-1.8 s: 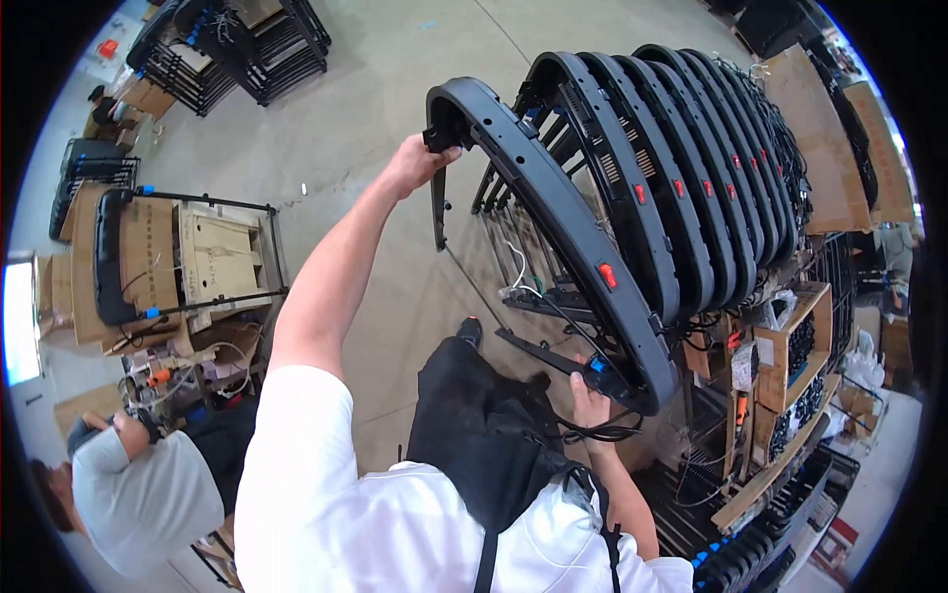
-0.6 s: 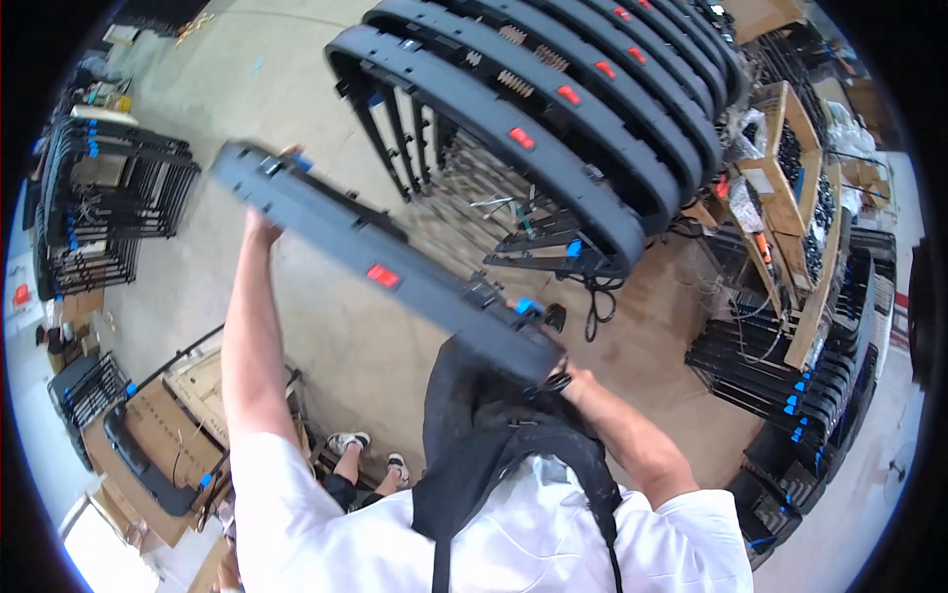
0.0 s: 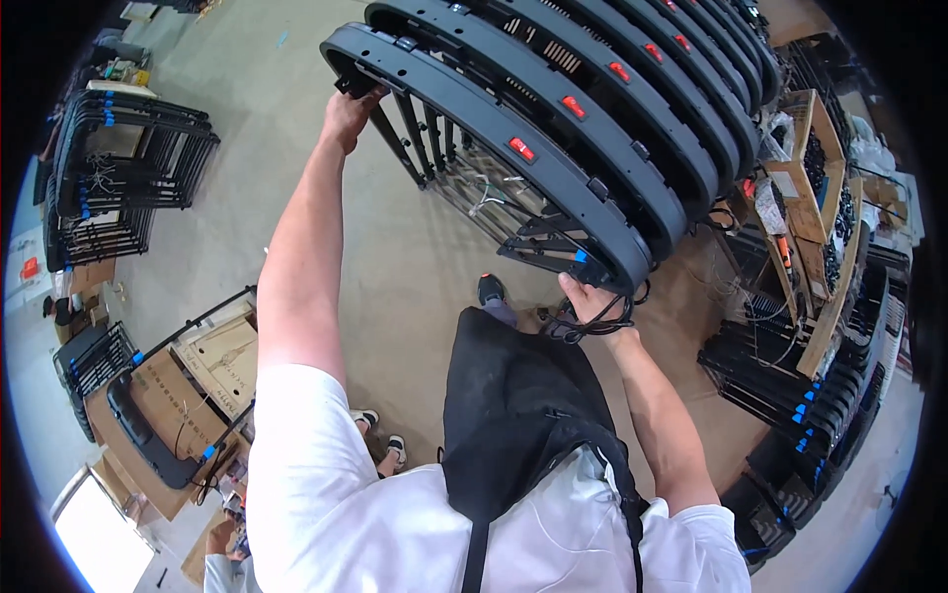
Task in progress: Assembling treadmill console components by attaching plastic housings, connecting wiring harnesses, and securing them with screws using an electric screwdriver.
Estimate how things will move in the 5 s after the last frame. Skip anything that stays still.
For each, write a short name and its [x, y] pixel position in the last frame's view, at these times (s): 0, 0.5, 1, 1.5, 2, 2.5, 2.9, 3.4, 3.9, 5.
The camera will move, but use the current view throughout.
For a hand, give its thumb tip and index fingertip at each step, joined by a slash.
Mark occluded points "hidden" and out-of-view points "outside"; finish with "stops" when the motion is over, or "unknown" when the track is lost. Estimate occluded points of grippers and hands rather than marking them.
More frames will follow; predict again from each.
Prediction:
treadmill console frame with housing and power cord: [496, 148] [519, 155] [519, 155] [519, 155] [519, 155] [519, 155] [519, 155] [519, 155] [519, 155] hidden
black treadmill handrail frame with blue clips: hidden hidden hidden [819, 422] [811, 425] [793, 458] [756, 462] [763, 429] hidden [817, 171]
left hand: [386, 88]/[382, 83] [410, 267]/[405, 265] [521, 326]/[513, 321] [696, 313]/[691, 309] [788, 362]/[784, 358] [798, 406]/[793, 402] [770, 488]/[768, 483] [795, 458]/[790, 448] [848, 214]/[843, 213] [717, 81]/[704, 63]
right hand: [562, 279]/[572, 266] [598, 305]/[596, 302] [658, 364]/[654, 361] [678, 417]/[672, 415] [816, 421]/[810, 420] [795, 456]/[790, 450] [711, 463]/[708, 451] [726, 415]/[726, 404] [807, 478]/[810, 466] [794, 323]/[791, 321]

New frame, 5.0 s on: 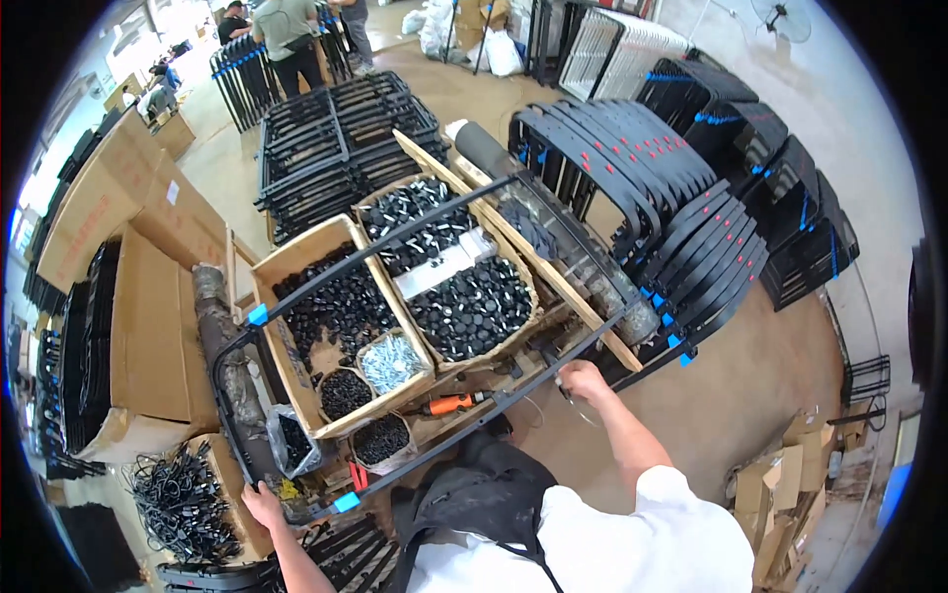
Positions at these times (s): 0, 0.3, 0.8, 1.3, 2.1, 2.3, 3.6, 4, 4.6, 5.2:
pneumatic drill with air hose: [560, 371] [527, 367] [605, 376] [676, 291] [667, 299] [666, 298] [529, 131] [524, 135] [525, 141] [528, 126]
left hand: [259, 482]/[246, 483] [301, 434]/[293, 426] [541, 316]/[542, 313] [677, 272]/[675, 281] [668, 284]/[668, 289] [667, 282]/[669, 289] [523, 116]/[532, 125] [518, 120]/[527, 130] [519, 126]/[526, 135] [520, 113]/[526, 122]
right hand: [558, 380]/[558, 372] [533, 365]/[548, 348] [604, 393]/[610, 390] [667, 305]/[671, 307] [656, 317]/[663, 315] [656, 322]/[660, 331] [527, 147]/[535, 159] [524, 151]/[530, 159] [525, 160]/[532, 170] [528, 149]/[528, 151]

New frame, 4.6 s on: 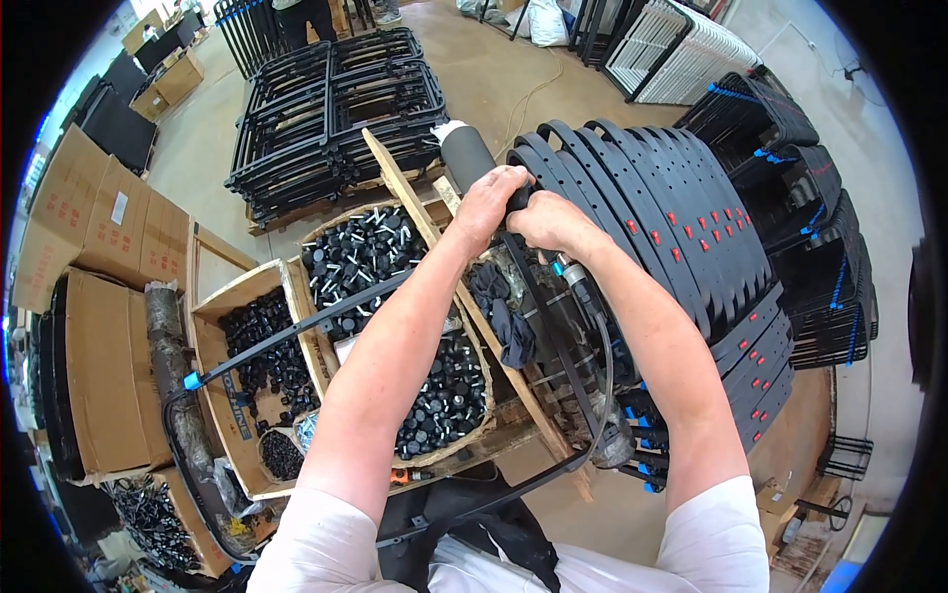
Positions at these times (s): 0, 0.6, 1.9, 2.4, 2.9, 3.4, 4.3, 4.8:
pneumatic drill with air hose: [521, 203] [534, 180] [284, 300] [289, 301] [269, 311] [390, 561] [406, 572] [406, 565]
left hand: [520, 169]/[531, 181] [524, 151]/[534, 164] [263, 273]/[283, 270] [265, 278]/[288, 271] [240, 285]/[262, 289] [367, 561]/[396, 547] [394, 571]/[411, 560] [393, 572]/[409, 562]
right hand: [517, 228]/[527, 240] [525, 213]/[527, 212] [287, 319]/[314, 323] [297, 328]/[311, 328] [284, 337]/[302, 328] [391, 579]/[416, 569] [410, 585]/[431, 580] [418, 579]/[434, 564]

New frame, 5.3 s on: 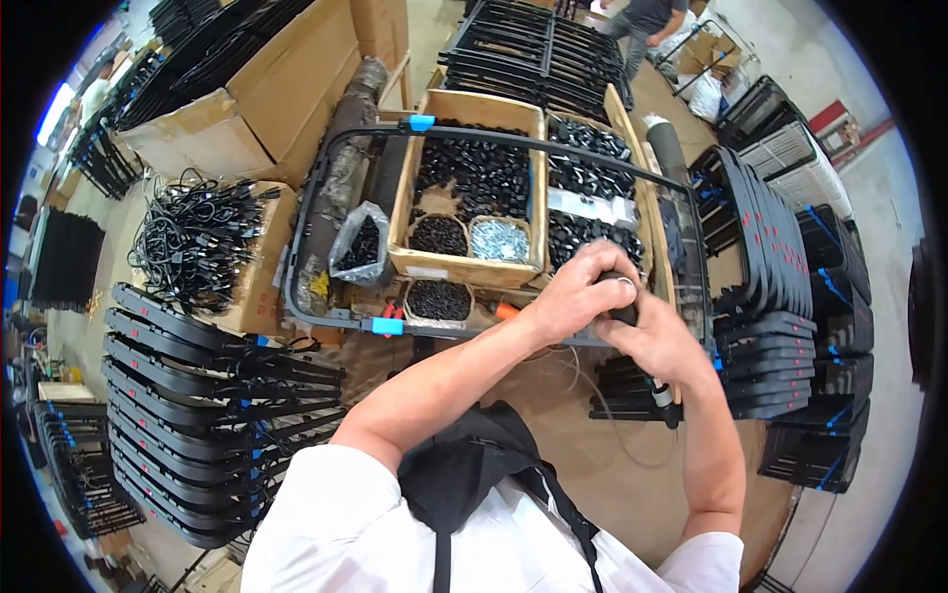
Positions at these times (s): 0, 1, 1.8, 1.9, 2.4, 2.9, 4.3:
pneumatic drill with air hose: [624, 305] [412, 207] [415, 199] [414, 198] [413, 198] [409, 201] [431, 195]
left hand: [621, 290]/[628, 290] [411, 177]/[403, 200] [415, 171]/[396, 185] [415, 171]/[395, 184] [419, 174]/[387, 186] [417, 181]/[388, 191] [436, 179]/[409, 184]
right hand: [601, 332]/[603, 308] [419, 229]/[423, 186] [422, 222]/[428, 174] [421, 221]/[427, 176] [420, 221]/[418, 194] [419, 227]/[417, 202] [436, 227]/[445, 185]

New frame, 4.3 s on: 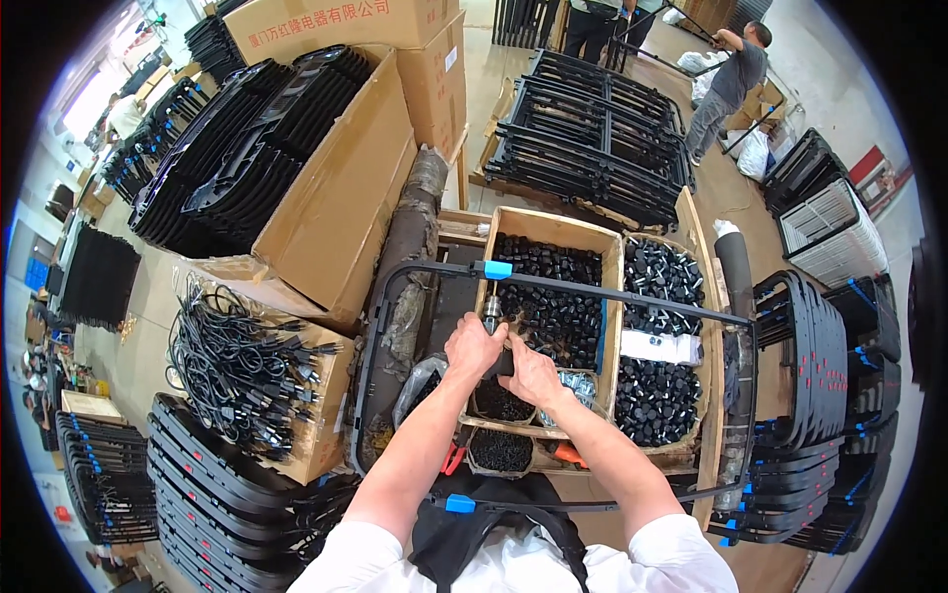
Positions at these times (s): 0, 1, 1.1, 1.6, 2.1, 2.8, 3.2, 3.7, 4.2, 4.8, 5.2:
pneumatic drill with air hose: [498, 344] [490, 346] [491, 349] [480, 451] [458, 569] [437, 562] [433, 558] [431, 550] [430, 559] [452, 564] [457, 559]
left hand: [505, 327]/[474, 325] [506, 330]/[476, 327] [507, 332]/[477, 328] [499, 415]/[486, 414] [463, 537]/[455, 536] [447, 522]/[438, 518] [451, 520]/[440, 514] [454, 517]/[443, 510] [449, 521]/[441, 517] [467, 525]/[460, 523] [468, 519]/[458, 516]
right hand: [502, 380]/[513, 334] [503, 379]/[503, 349] [504, 380]/[504, 351] [505, 471]/[505, 436] [477, 568]/[472, 541] [453, 561]/[457, 529] [452, 557]/[460, 522] [454, 555]/[453, 530] [451, 560]/[451, 538] [472, 564]/[479, 536] [471, 559]/[483, 528]

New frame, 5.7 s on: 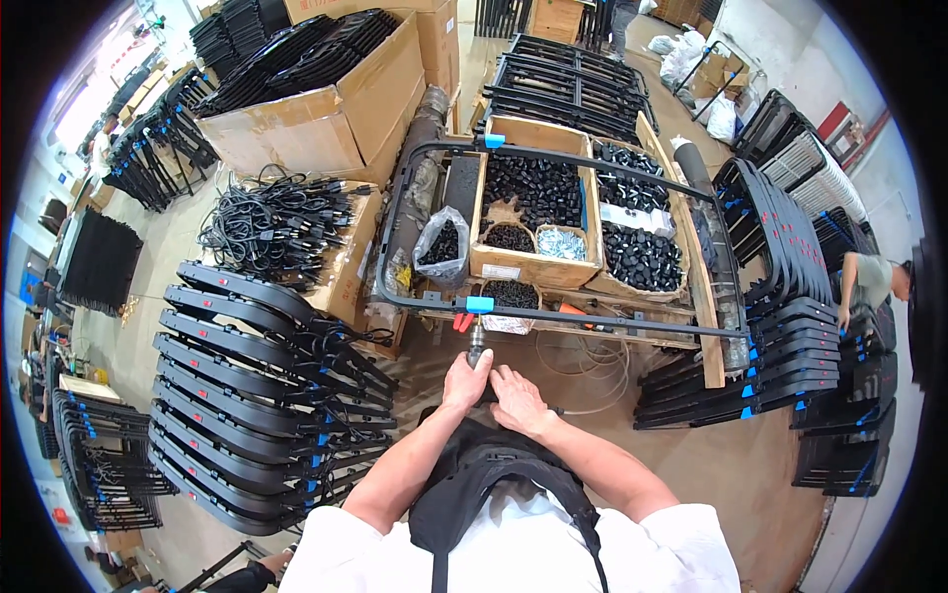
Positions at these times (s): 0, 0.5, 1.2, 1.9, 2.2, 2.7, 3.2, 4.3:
pneumatic drill with air hose: [480, 360] [475, 368] [600, 369] [664, 319] [675, 306] [696, 282] stops
black threaded knob foot: hidden hidden hidden hidden [626, 243] [700, 196] stops
black threaded knob foot: hidden hidden hidden hidden hidden [663, 285] [710, 338] [737, 342]
left hand: [489, 353]/[473, 360] [485, 365]/[472, 372] [529, 376]/[527, 387] [634, 253]/[626, 246] [630, 256]/[624, 246] [696, 195]/[697, 190] [704, 198]/[709, 196] [704, 194]/[708, 196]
right hand: [494, 408]/[494, 373] [496, 413]/[491, 389] [586, 401]/[600, 376] [639, 364]/[642, 361] [667, 299]/[669, 293] [666, 287]/[657, 284] [706, 341]/[711, 335] [735, 339]/[738, 345]

